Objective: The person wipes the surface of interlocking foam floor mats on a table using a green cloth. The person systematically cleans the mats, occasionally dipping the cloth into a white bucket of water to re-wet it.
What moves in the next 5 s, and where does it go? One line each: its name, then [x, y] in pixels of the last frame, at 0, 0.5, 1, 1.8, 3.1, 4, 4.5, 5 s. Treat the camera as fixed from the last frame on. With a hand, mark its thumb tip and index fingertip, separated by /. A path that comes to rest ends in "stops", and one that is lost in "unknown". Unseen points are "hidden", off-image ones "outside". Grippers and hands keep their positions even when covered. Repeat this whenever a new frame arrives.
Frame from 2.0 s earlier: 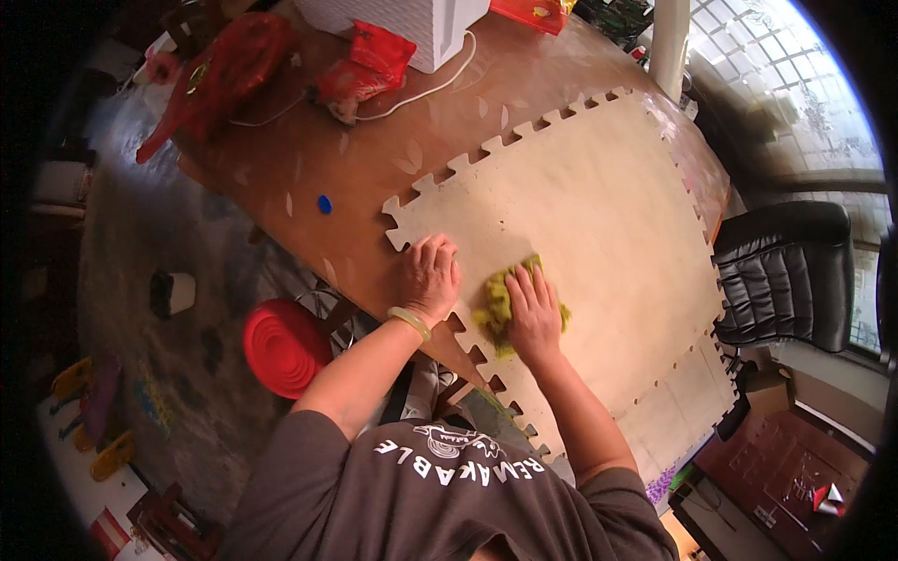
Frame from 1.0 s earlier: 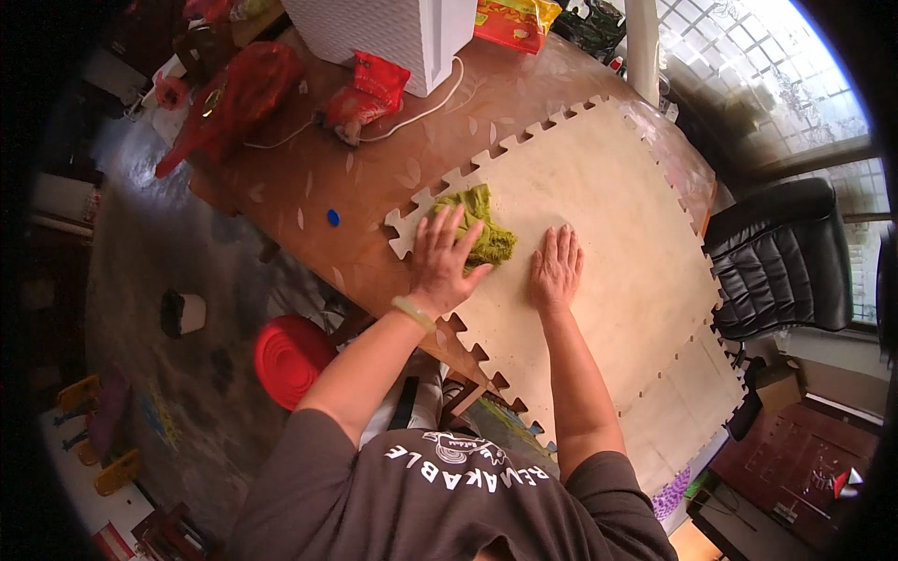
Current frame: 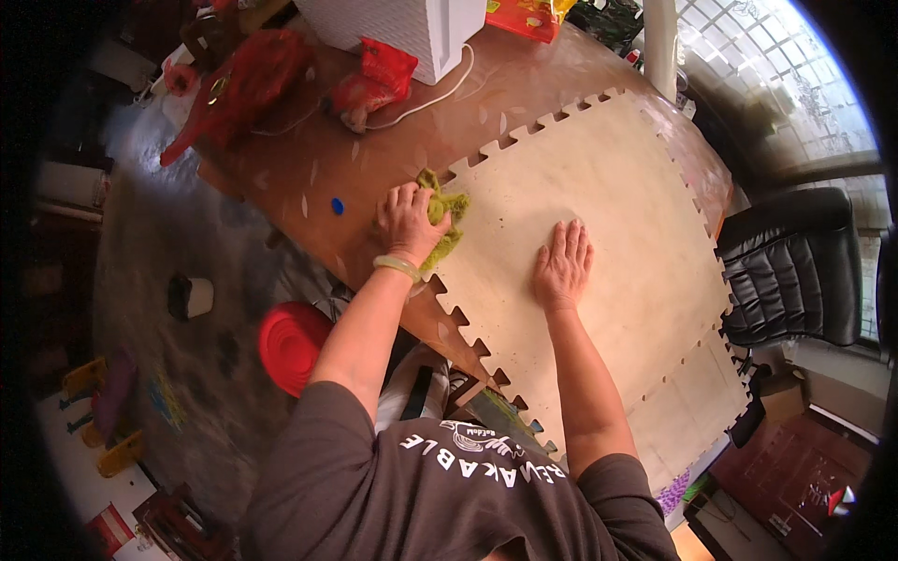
green cloth: [432, 217] [468, 242] [491, 283] [495, 261] [526, 231] [592, 148] [543, 215] [614, 151]
left hand: [445, 214]/[433, 195] [477, 245]/[476, 219] [501, 304]/[501, 278] [507, 274]/[504, 251] [535, 250]/[536, 227] [610, 155]/[604, 136] [553, 228]/[552, 208] [632, 159]/[628, 141]
right hand: [546, 246]/[563, 223] [550, 250]/[568, 226] [545, 247]/[564, 223] [544, 247]/[565, 224] [575, 257]/[576, 233] unknown

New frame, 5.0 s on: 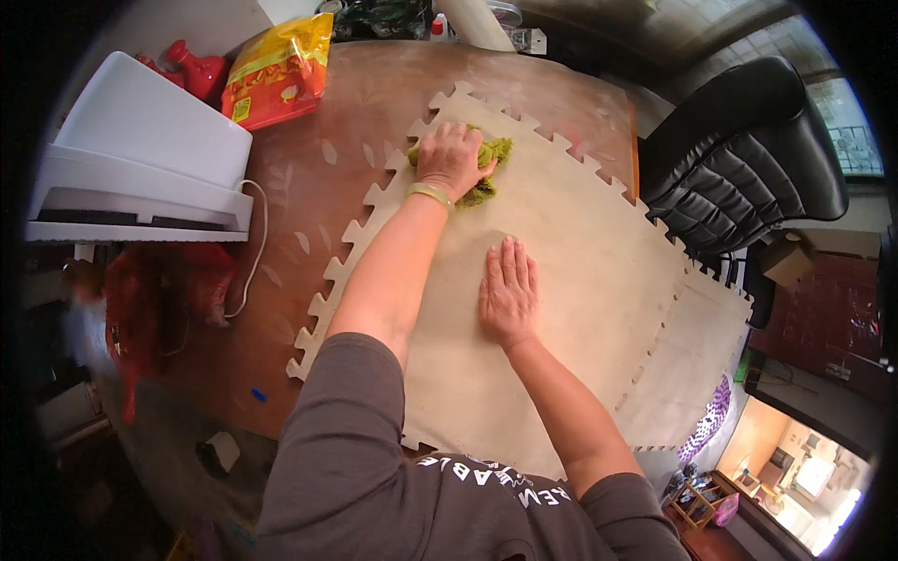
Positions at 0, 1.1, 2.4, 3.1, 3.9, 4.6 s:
green cloth: [464, 165] [474, 181] [468, 188] [430, 259] [442, 269] [467, 207]
left hand: [490, 160]/[474, 143] [497, 177]/[484, 159] [492, 184]/[475, 167] [454, 258]/[438, 241] [463, 273]/[446, 253] [487, 199]/[471, 185]

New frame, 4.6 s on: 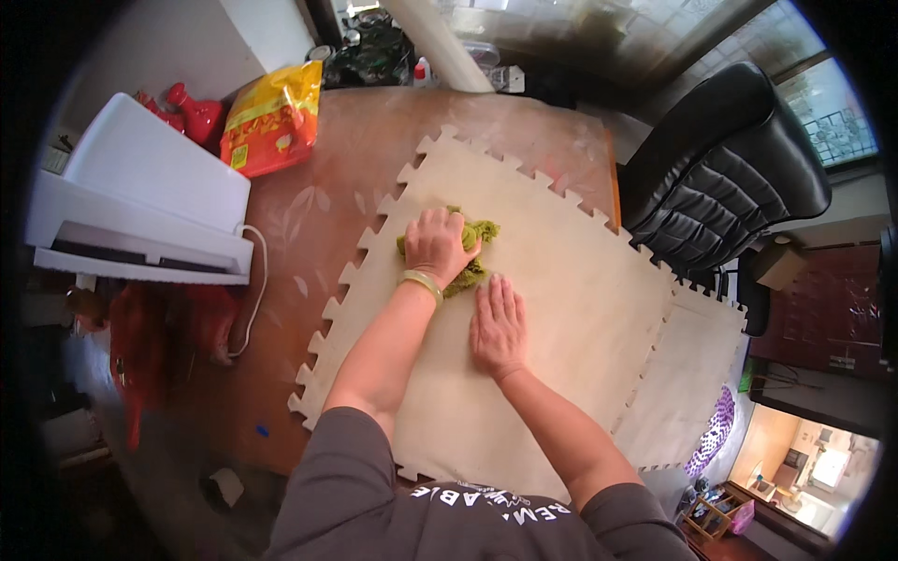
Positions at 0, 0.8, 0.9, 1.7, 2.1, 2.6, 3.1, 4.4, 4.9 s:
green cloth: [455, 248] [435, 358] [435, 355] [456, 216] [405, 354] [445, 263] [475, 186] [462, 242] [457, 344]
left hand: [473, 239]/[457, 227] [452, 357]/[438, 347] [452, 356]/[437, 346] [477, 209]/[460, 195] [422, 351]/[408, 337] [467, 258]/[452, 241] [497, 181]/[481, 164] [482, 233]/[465, 220] [480, 344]/[465, 333]

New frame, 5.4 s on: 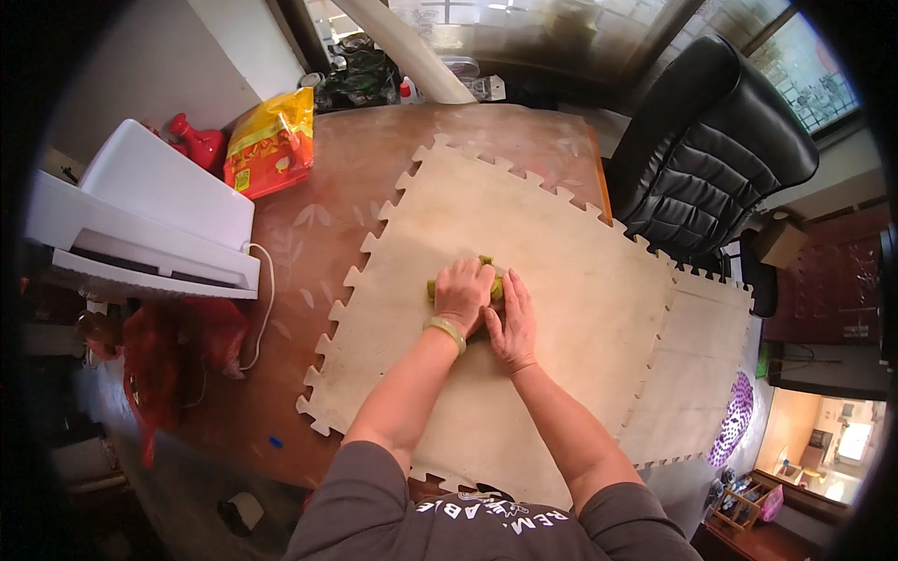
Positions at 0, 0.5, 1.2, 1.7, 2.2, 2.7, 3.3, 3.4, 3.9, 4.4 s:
green cloth: [474, 288] [476, 291] [468, 286] [499, 283] [501, 283] [506, 206] [504, 278] [504, 252] [503, 229] [513, 197]
left hand: [485, 281]/[484, 280] [471, 279]/[465, 243] [428, 275]/[436, 253] [428, 269]/[435, 255] [448, 270]/[438, 241] [449, 276]/[442, 245] unknown
right hand: [484, 309]/[506, 276] [476, 311]/[509, 270] [468, 307]/[471, 261] [507, 287]/[524, 266] [482, 313]/[480, 276] [489, 223]/[492, 195] [496, 300]/[489, 265] [493, 271]/[488, 239] [494, 250]/[492, 220] [500, 211]/[503, 186]

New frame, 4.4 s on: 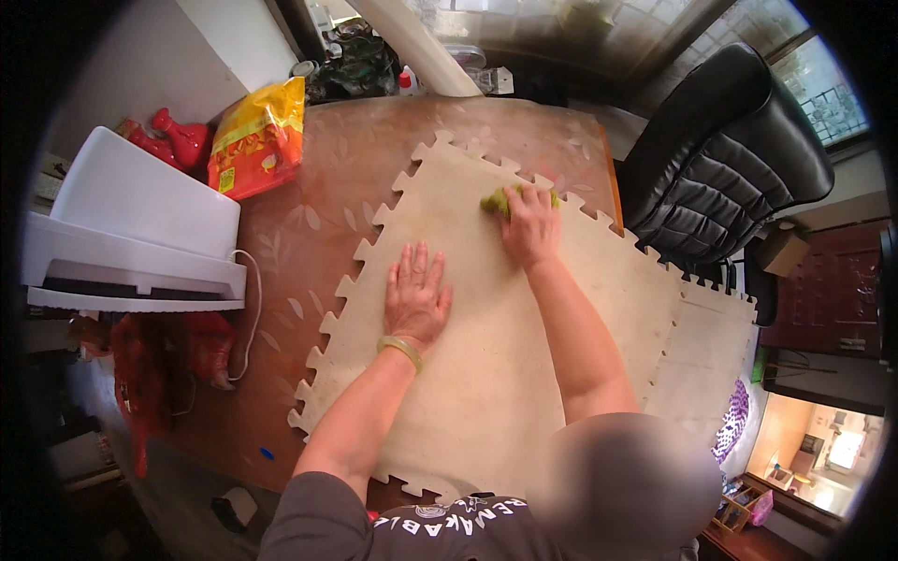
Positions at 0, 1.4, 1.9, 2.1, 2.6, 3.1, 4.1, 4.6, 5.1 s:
green cloth: [519, 201] [564, 335] [605, 239] [590, 312] [618, 249] [527, 381] [464, 424] [428, 332] [418, 329]
left hand: [446, 286]/[439, 254] [437, 283]/[436, 250] [440, 281]/[436, 248] [436, 281]/[433, 249] [443, 278]/[438, 247] [447, 276]/[441, 246] [416, 424]/[403, 397] [418, 428]/[408, 404] [419, 428]/[406, 407]
right hand: [504, 214]/[508, 189] [551, 349]/[556, 318] [589, 249]/[603, 230] [572, 320]/[587, 297] [601, 256]/[612, 243] [519, 399]/[519, 371] [467, 440]/[450, 422] [427, 345]/[411, 330] [423, 342]/[403, 326]

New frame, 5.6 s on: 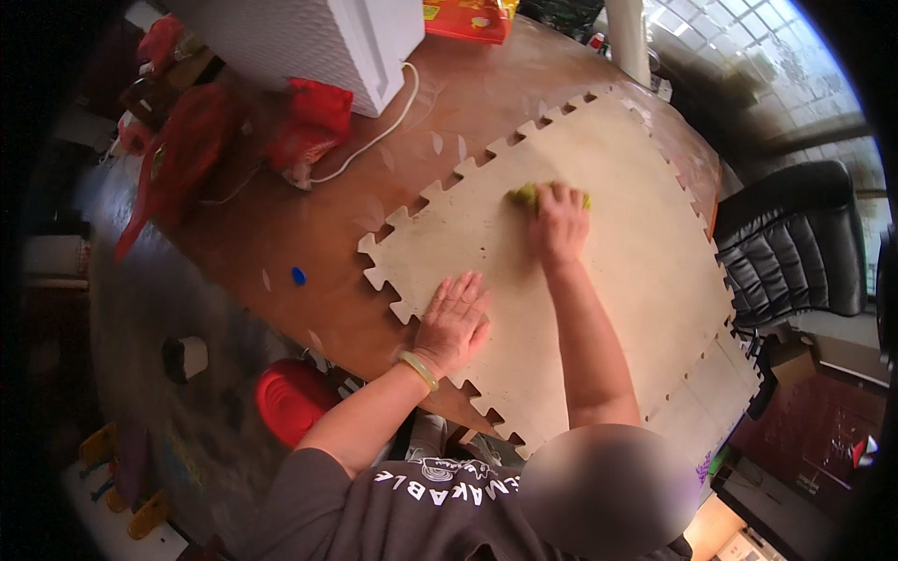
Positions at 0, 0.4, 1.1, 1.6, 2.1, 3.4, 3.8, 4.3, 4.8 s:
green cloth: [547, 199] [526, 253] [509, 278] [471, 213] [473, 236] [534, 368] [479, 248] [453, 183] [453, 181]
left hand: [482, 322]/[485, 292] [482, 319]/[484, 291] [455, 311]/[455, 288] [450, 311]/[444, 284] [451, 312]/[439, 286] [426, 303]/[426, 285] [429, 309]/[428, 291] [434, 309]/[432, 289] [436, 310]/[434, 291]
right hand: [542, 212]/[537, 190] [522, 271]/[516, 243] [503, 300]/[489, 275] [454, 228]/[448, 215] [452, 248]/[450, 237] [524, 381]/[519, 366] [466, 263]/[459, 251] [438, 197]/[439, 189] [439, 192]/[439, 181]

